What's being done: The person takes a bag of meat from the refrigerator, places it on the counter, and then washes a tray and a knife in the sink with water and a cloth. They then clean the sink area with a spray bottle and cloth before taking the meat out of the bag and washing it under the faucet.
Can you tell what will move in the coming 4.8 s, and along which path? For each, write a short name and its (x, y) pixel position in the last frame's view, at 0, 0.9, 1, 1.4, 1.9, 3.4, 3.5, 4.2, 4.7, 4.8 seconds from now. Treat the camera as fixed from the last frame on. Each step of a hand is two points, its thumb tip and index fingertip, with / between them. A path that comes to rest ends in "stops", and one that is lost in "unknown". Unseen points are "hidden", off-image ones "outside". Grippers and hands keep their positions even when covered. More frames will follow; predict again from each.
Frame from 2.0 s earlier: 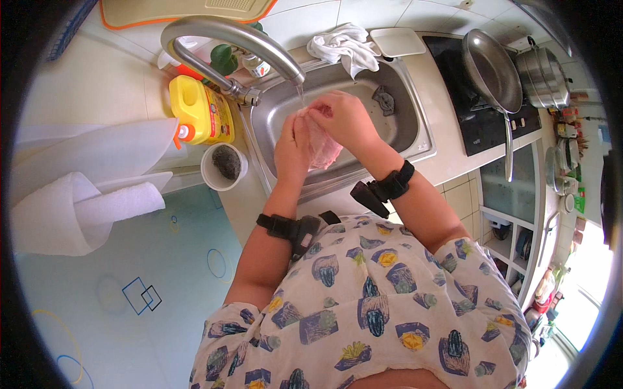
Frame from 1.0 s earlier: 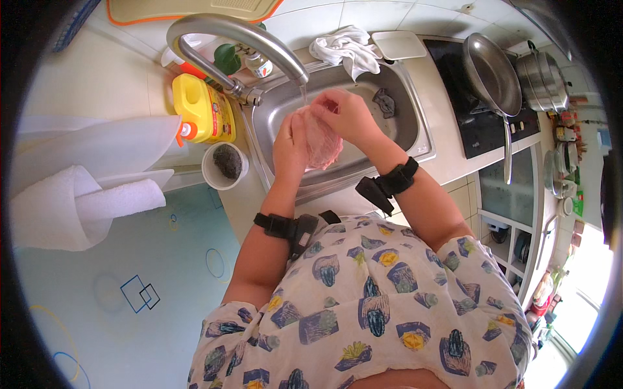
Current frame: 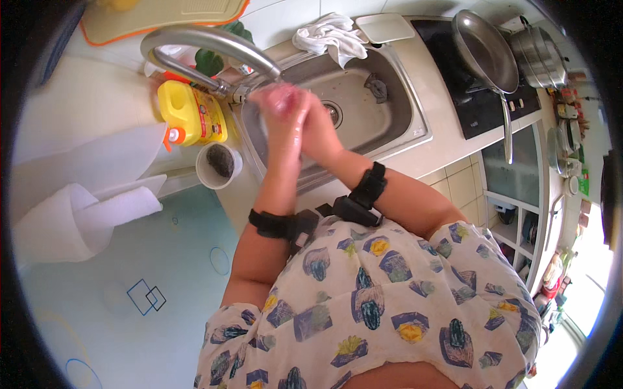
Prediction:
large piece of raw pork: (283, 101) (337, 109) (322, 116) (306, 110) (302, 99) (296, 107) (295, 107) (316, 107) (321, 113) (312, 118)
left hand: (298, 94)/(282, 83) (320, 103)/(308, 88) (321, 104)/(312, 90) (299, 94)/(292, 90) (265, 87)/(278, 83) (288, 104)/(296, 96) (288, 105)/(295, 96) (294, 83)/(306, 74) (277, 94)/(295, 83) (273, 99)/(292, 87)
right hand: (285, 113)/(291, 88) (291, 91)/(293, 83) (296, 91)/(295, 89) (330, 113)/(320, 105) (310, 123)/(309, 90) (303, 128)/(304, 118) (302, 130)/(304, 122) (339, 103)/(316, 107) (355, 81)/(342, 84) (345, 88)/(333, 90)

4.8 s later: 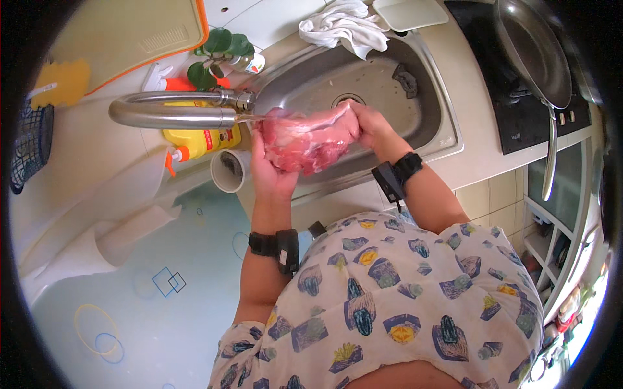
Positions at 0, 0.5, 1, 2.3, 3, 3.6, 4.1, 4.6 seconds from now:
large piece of raw pork: (306, 139) (261, 151) (258, 154) (268, 175) (339, 156) (317, 169) (324, 167) (322, 170)
left hand: (257, 129)/(277, 113) (233, 153)/(236, 139) (233, 151)/(234, 138) (236, 166)/(257, 158) (244, 124)/(268, 121) (299, 133)/(308, 106) (354, 178)/(328, 138) (335, 162)/(304, 119)
right hand: (347, 98)/(336, 100) (341, 151)/(340, 151) (366, 159)/(366, 160) (274, 154)/(270, 154) (368, 138)/(348, 129) (336, 177)/(318, 165) (290, 161)/(320, 126) (321, 150)/(332, 104)

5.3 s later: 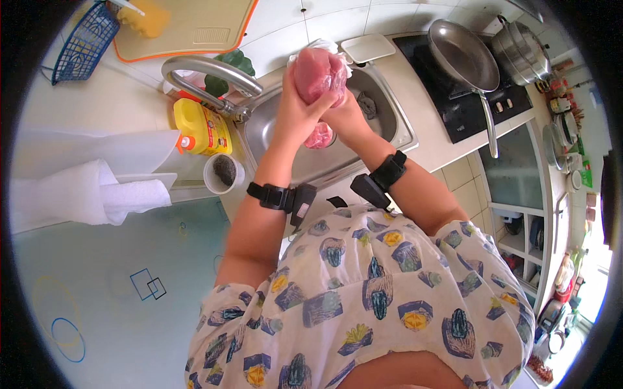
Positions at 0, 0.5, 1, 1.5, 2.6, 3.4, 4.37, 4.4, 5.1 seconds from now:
large piece of raw pork: (319, 89) (314, 97) (318, 100) (318, 95) (343, 98) (330, 113) (321, 110) (319, 111) (351, 121)
left hand: (339, 93)/(301, 60) (323, 139)/(321, 116) (329, 111)/(311, 85) (338, 95)/(319, 81) (358, 100)/(335, 84) (349, 113)/(321, 90) (340, 110)/(311, 90) (339, 110)/(311, 90) (356, 145)/(346, 129)
right hand: (307, 105)/(313, 82) (298, 99)/(296, 83) (327, 78)/(320, 77) (345, 104)/(332, 97) (364, 77)/(349, 81) (352, 92)/(336, 97) (348, 100)/(336, 113) (348, 102)/(338, 117) (370, 72)/(356, 83)

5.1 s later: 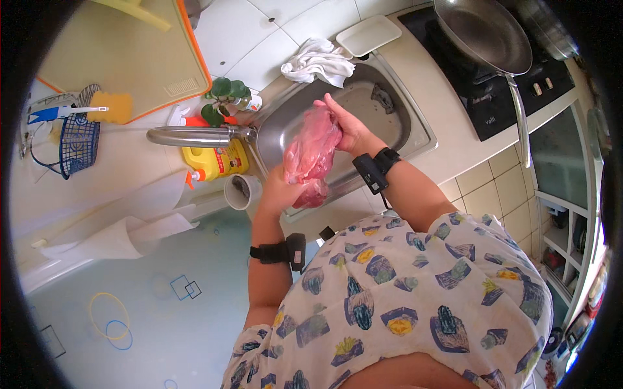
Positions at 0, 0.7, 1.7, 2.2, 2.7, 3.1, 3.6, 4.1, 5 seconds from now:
large piece of raw pork: (311, 154) (301, 153) (259, 168) (285, 158) (314, 129) (298, 147) (367, 67) (500, 88) (537, 155)
left hand: (314, 180)/(307, 163) (301, 177)/(293, 161) (268, 182)/(255, 164) (290, 160)/(281, 149) (319, 134)/(302, 117) (304, 147)/(294, 131) (370, 56)/(343, 32) (508, 86)/(504, 70) (541, 158)/(545, 143)
right hand: (326, 94)/(316, 109) (319, 107)/(309, 114) (303, 124)/(299, 121) (351, 128)/(344, 124) (370, 105)/(359, 100) (455, 136)/(448, 131) (507, 248)/(510, 243) (506, 289)/(507, 284) (516, 272)/(516, 273)

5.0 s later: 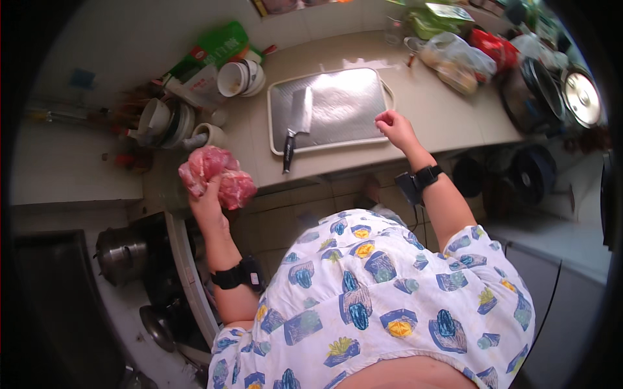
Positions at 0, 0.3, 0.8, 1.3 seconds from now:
large piece of raw pork: (216, 177) (226, 158) (245, 131) (339, 106)
cleaver with black handle: (298, 123) (298, 123) (333, 119) (419, 135)
left hand: (216, 173)/(201, 163) (225, 160)/(212, 147) (246, 133)/(240, 114) (327, 105)/(332, 100)
right hand: (376, 123)/(377, 121) (395, 101)/(394, 95) (301, 173)/(304, 163) (404, 168)/(411, 153)

